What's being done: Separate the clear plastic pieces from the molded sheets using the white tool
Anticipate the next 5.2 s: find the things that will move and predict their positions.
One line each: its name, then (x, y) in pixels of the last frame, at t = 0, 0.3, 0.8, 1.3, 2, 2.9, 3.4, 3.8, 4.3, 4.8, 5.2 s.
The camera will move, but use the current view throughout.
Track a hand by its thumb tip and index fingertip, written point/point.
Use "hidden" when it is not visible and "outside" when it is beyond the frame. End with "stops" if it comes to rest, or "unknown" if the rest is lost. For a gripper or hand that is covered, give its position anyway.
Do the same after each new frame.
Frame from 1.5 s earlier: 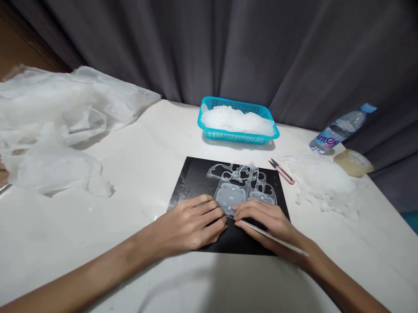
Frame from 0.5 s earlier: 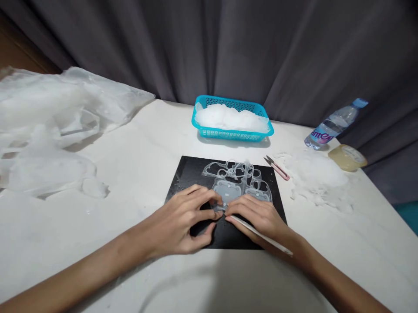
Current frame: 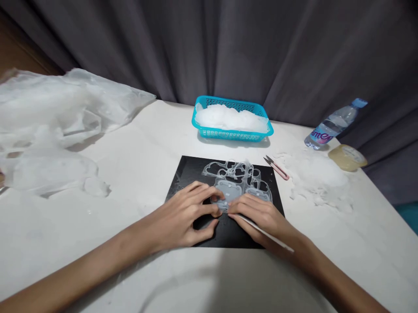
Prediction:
white flat tool: (264, 233) (266, 236) (269, 232) (266, 232) (269, 243) (257, 244) (285, 208) (292, 209) (276, 228) (256, 202) (251, 187)
clear plastic sheet with cut-out holes: (239, 174) (239, 174) (238, 175) (239, 174) (239, 175) (239, 175) (234, 178) (231, 180) stops
clear square plastic piece: (228, 192) (229, 194) (229, 194) (229, 194) (230, 195) (226, 191) (244, 177) (237, 180) (222, 203) (214, 204) (213, 207)
clear square plastic piece: (259, 194) (259, 194) (259, 194) (259, 194) (259, 194) (259, 194) (257, 204) (250, 212) (250, 218) (240, 213) (238, 215)
left hand: (216, 219)/(222, 218) (217, 220)/(220, 221) (216, 219)/(222, 218) (215, 219)/(227, 216) (220, 228)/(224, 220) (224, 207)/(215, 218) (221, 213)/(220, 218) (225, 202)/(215, 189) (229, 198)/(228, 203) (222, 193)/(213, 198) (227, 199)/(224, 203)
right hand: (234, 217)/(229, 220) (235, 219)/(231, 220) (236, 220)/(231, 220) (234, 219)/(230, 219) (237, 221)/(233, 223) (233, 214)/(226, 202) (265, 180)/(256, 175) (254, 194)/(244, 190) (255, 196)/(247, 172) (244, 200)/(241, 181) (230, 208)/(229, 199)

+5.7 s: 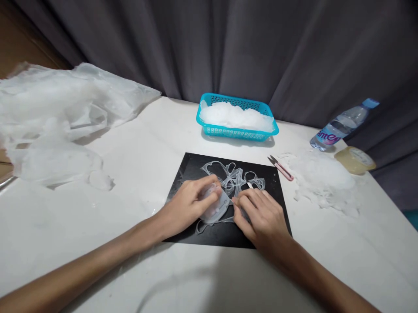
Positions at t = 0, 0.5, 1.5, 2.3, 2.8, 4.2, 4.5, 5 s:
white flat tool: (251, 187) (242, 189) (248, 189) (247, 187) (248, 188) (239, 183) (242, 185) (255, 196)
clear plastic sheet with cut-out holes: (233, 183) (233, 185) (231, 183) (232, 179) (231, 180) (213, 165) (213, 168) (218, 168)
clear square plastic piece: (214, 203) (207, 183) (209, 214) (213, 202) (217, 205) hidden hidden hidden
clear square plastic piece: (243, 213) (242, 218) (241, 223) (241, 220) (243, 225) (225, 194) stops
left hand: (220, 184)/(215, 194) (215, 176)/(203, 173) (224, 200)/(216, 205) (225, 188)/(219, 192) (228, 201)/(227, 200) (207, 196)/(222, 184) (215, 211)/(228, 209) (215, 236)/(230, 213)
right hand: (242, 204)/(236, 211) (234, 209)/(234, 197) (232, 209)/(226, 211) (229, 205)/(230, 201) (238, 204)/(233, 206) (251, 180)/(247, 168) (248, 193)/(243, 175) (262, 203)/(248, 197)

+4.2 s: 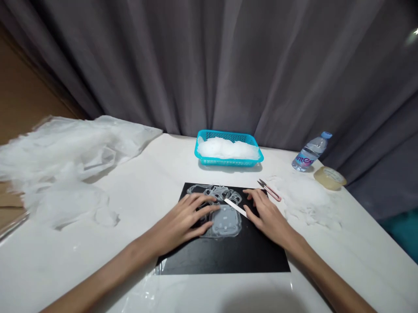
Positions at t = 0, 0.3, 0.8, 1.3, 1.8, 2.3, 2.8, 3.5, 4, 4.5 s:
white flat tool: (238, 209) (240, 211) (251, 220) (266, 223) (267, 235) (267, 239) (270, 250) (275, 228) (276, 226) (255, 247)
clear plastic sheet with cut-out holes: (214, 194) (214, 196) (218, 197) (217, 199) (218, 197) (219, 197) (220, 196) (219, 196) (226, 201) (219, 199)
clear square plastic piece: (226, 221) (226, 220) (229, 221) (230, 216) (231, 215) (231, 215) (232, 216) (234, 202) (221, 206) (220, 221)
left hand: (210, 224)/(223, 211) (218, 238)/(230, 235) (220, 263)/(232, 239) (226, 264)/(239, 233) (223, 258)/(235, 233) (224, 265)/(237, 235) (225, 264)/(237, 234) (233, 259)/(232, 242) (231, 222)/(229, 201) (232, 219)/(227, 221)
right hand: (247, 205)/(243, 194) (246, 217)/(240, 201) (258, 226)/(245, 221) (252, 219)/(245, 222) (243, 234)/(239, 232) (244, 237)/(237, 237) (245, 238)/(236, 240) (252, 205)/(241, 196) (249, 217)/(232, 211) (243, 219)/(235, 202)

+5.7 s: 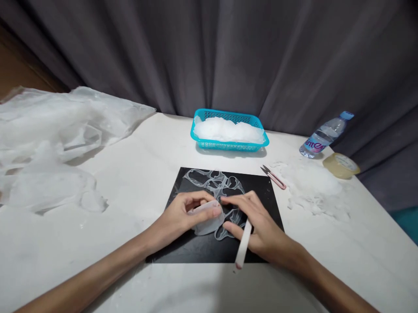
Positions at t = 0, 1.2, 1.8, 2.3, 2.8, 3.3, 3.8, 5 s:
white flat tool: (244, 242) (266, 276) (246, 229) (324, 166) (285, 193) (356, 167) (354, 166) (298, 200)
clear plastic sheet with cut-out holes: (219, 189) (230, 207) (224, 191) (295, 184) (291, 188) (321, 182) hidden hidden
clear square plastic piece: (208, 218) (173, 179) (206, 215) (208, 213) (209, 215) (205, 210) (192, 168) (261, 145)
left hand: (221, 208)/(218, 211) (187, 166)/(184, 174) (216, 207)/(214, 201) (219, 212)/(219, 211) (219, 212)/(218, 210) (214, 200)/(215, 199) (196, 158)/(192, 156) (254, 134)/(251, 145)
right hand: (229, 223)/(224, 205) (250, 222)/(247, 225) (243, 205)/(237, 200) (317, 167)/(326, 158) (285, 190)/(277, 178) (345, 166)/(348, 158) (343, 156)/(344, 159) (283, 177)/(286, 163)

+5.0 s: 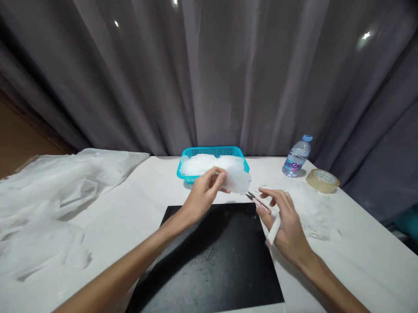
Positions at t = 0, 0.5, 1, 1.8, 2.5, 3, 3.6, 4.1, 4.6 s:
white flat tool: (274, 229) (267, 241) (269, 257) (260, 276) (255, 267) (255, 274) (257, 273) (251, 276) (252, 277)
clear square plastic piece: (235, 179) (238, 212) (239, 221) (230, 243) (233, 230) (226, 239) (232, 235) (229, 238) (230, 240)
left hand: (226, 172)/(228, 180) (234, 213)/(231, 212) (230, 224)/(231, 222) (240, 242)/(241, 235) (232, 235)/(235, 232) (230, 243)/(229, 242) (227, 238)/(231, 240) (228, 242)/(232, 245) (229, 245)/(238, 243)
right hand: (258, 207)/(259, 192) (250, 215)/(251, 220) (254, 220)/(249, 221) (246, 235)/(240, 234) (242, 235)/(238, 228) (243, 239)/(238, 235) (245, 236)/(240, 234) (237, 248)/(235, 240) (241, 241)/(237, 239)

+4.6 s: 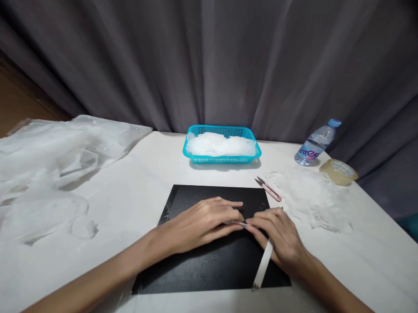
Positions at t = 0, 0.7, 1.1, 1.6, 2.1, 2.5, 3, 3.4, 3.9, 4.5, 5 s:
white flat tool: (264, 263) (273, 265) (267, 256) (269, 264) (269, 255) (261, 237) (259, 240) (256, 241) (254, 242) stops
clear square plastic piece: (240, 224) (244, 225) (237, 218) (239, 224) (242, 214) (228, 144) hidden hidden hidden hidden hidden
molded sheet with clear pieces attached: hidden hidden hidden hidden hidden hidden hidden hidden (25, 162) (58, 159) (91, 154)
left hand: (239, 229)/(248, 227) (238, 226)/(241, 224) (237, 223)/(241, 223) (236, 225)/(242, 227) (237, 208)/(234, 213) (237, 143)/(235, 140) (95, 176)/(73, 169) (78, 212)/(74, 206) (86, 193)/(89, 198) (64, 150)/(63, 152) (31, 124)/(43, 119)
right hand: (252, 226)/(248, 223) (257, 225)/(251, 223) (253, 222)/(251, 220) (253, 227)/(252, 229) (258, 216)/(258, 218) (257, 207)/(258, 213) (252, 214)/(253, 220) (248, 217)/(251, 221) (246, 218)/(248, 223) stops

